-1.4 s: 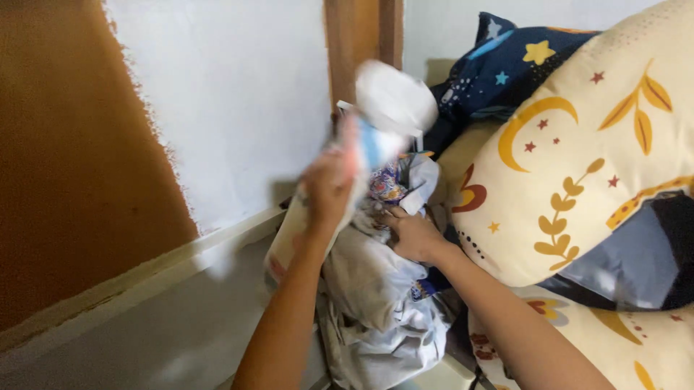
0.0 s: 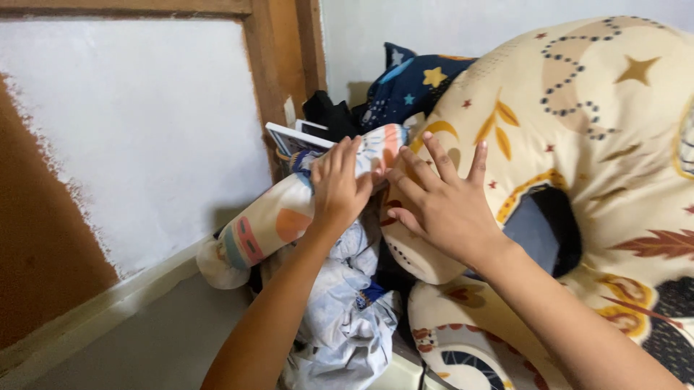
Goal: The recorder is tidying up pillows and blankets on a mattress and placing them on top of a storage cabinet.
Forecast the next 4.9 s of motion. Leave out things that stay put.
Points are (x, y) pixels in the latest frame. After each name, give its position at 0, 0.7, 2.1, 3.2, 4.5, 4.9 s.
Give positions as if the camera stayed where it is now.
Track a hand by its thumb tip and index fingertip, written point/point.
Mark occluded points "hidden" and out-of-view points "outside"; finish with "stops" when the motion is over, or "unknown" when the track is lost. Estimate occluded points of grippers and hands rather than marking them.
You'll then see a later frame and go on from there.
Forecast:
small white patterned bolster pillow: (304, 202) (449, 183) hidden hidden hidden hidden
left hand: (369, 180)/(358, 139) outside unknown
right hand: (396, 211)/(393, 172) outside unknown

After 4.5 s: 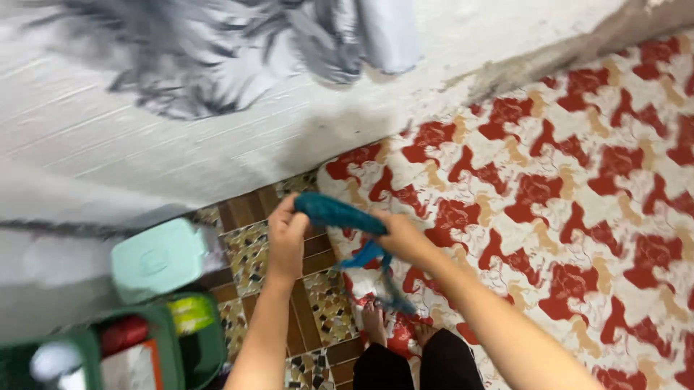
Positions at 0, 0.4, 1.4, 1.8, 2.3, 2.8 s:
blue mesh cloth: (352, 220) (271, 216) outside outside outside outside
left hand: (306, 216)/(316, 209) (127, 292)/(118, 282) outside outside outside outside
right hand: (371, 237)/(360, 221) (337, 195)/(338, 189) outside outside outside outside

